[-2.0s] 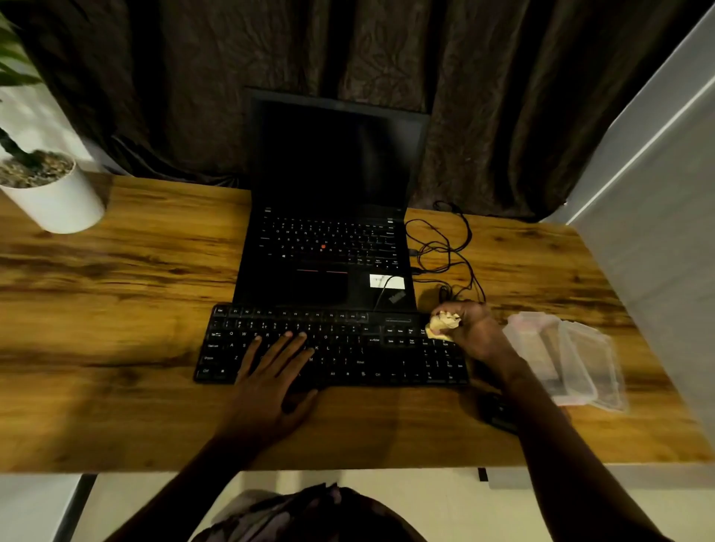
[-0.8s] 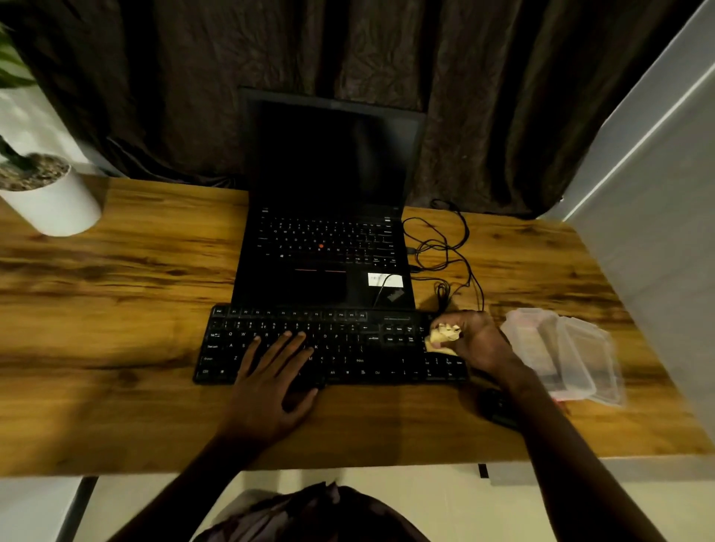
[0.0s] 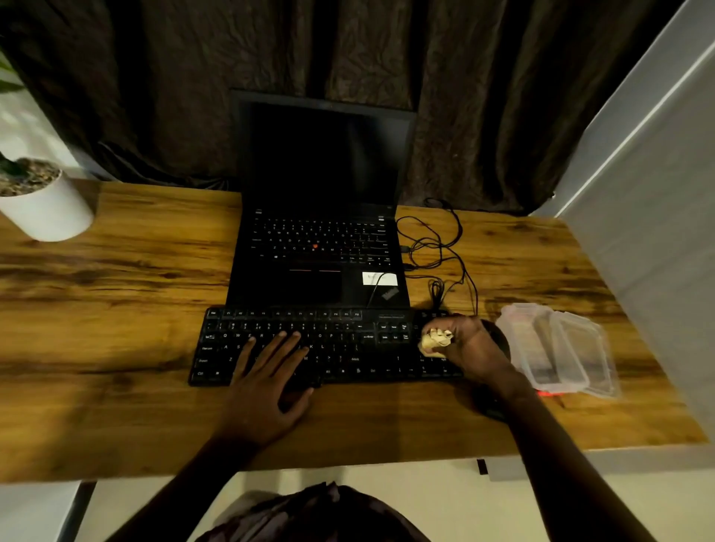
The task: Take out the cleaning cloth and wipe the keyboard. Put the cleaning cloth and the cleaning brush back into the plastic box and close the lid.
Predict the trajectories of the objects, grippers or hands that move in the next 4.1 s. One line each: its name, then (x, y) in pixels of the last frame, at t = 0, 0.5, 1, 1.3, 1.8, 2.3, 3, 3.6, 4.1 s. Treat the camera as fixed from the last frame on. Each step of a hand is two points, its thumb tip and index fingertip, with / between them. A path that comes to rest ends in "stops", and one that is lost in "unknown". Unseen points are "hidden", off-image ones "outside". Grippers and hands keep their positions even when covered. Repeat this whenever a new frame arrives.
yellow cleaning cloth: (435, 341) (428, 348) (433, 355) (455, 356) (453, 356) (446, 355) (434, 344) (419, 348) (420, 353)
left hand: (313, 389)/(303, 346) (313, 389)/(303, 346) (312, 388)/(303, 346) (313, 388)/(304, 347) (312, 388)/(303, 348) (312, 388)/(303, 348) (315, 390)/(301, 349) (414, 343)/(402, 345) (413, 340)/(405, 332)
right hand: (433, 353)/(423, 337) (422, 357)/(412, 347) (429, 364)/(418, 355) (455, 363)/(443, 344) (445, 365)/(437, 350) (437, 364)/(431, 347) (425, 332)/(431, 325) (435, 327)/(420, 317) (432, 340)/(442, 320)

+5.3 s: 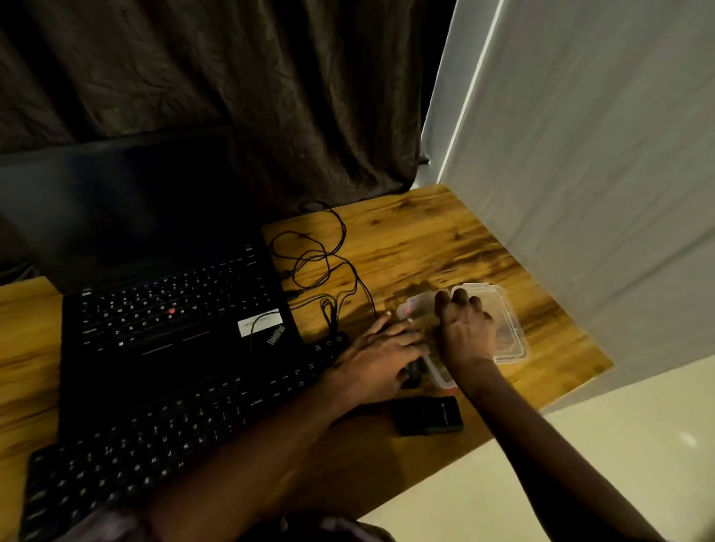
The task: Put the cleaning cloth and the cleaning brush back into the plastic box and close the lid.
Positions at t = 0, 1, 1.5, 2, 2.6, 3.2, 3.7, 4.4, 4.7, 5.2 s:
black cleaning brush: (428, 415) (418, 414) (414, 416) (437, 333) stops
clear plastic lid: (498, 321) (498, 321) (498, 321) (498, 321) (498, 321) (486, 309) (440, 320) (441, 334) stops
left hand: (408, 369)/(432, 339) (388, 384)/(402, 348) (349, 423)/(363, 388) (388, 389)/(391, 344) (422, 356)/(425, 317) (418, 344)/(420, 317) (404, 327)/(403, 292) (423, 318)/(411, 300) (422, 322)/(399, 296) (419, 321)/(393, 292)
right hand: (444, 334)/(445, 309) (410, 426)/(411, 386) (411, 439)/(406, 405) (425, 346)/(447, 324) (456, 313)/(460, 313) (495, 330)/(519, 304) (436, 364)/(443, 336) (464, 357)/(451, 345) (490, 365)/(497, 361) (488, 365)/(500, 357)

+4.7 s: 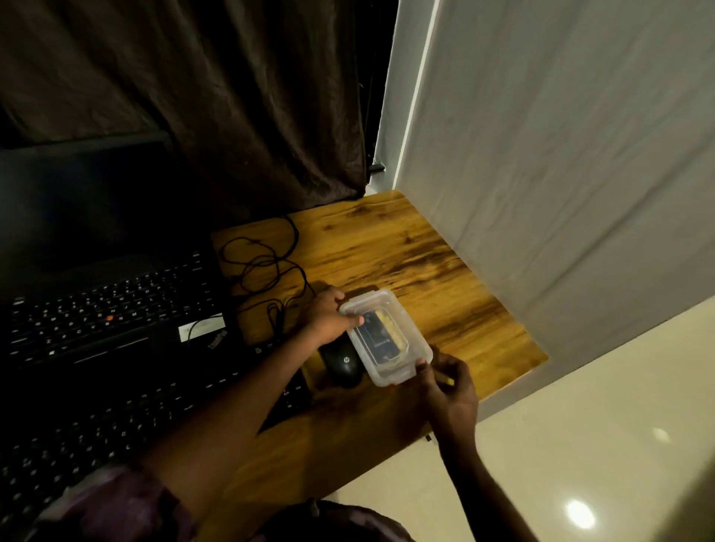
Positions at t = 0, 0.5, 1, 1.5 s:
right hand: (423, 361)/(432, 357) (422, 361)/(436, 354) (416, 378)/(417, 354) (414, 369)/(418, 358)

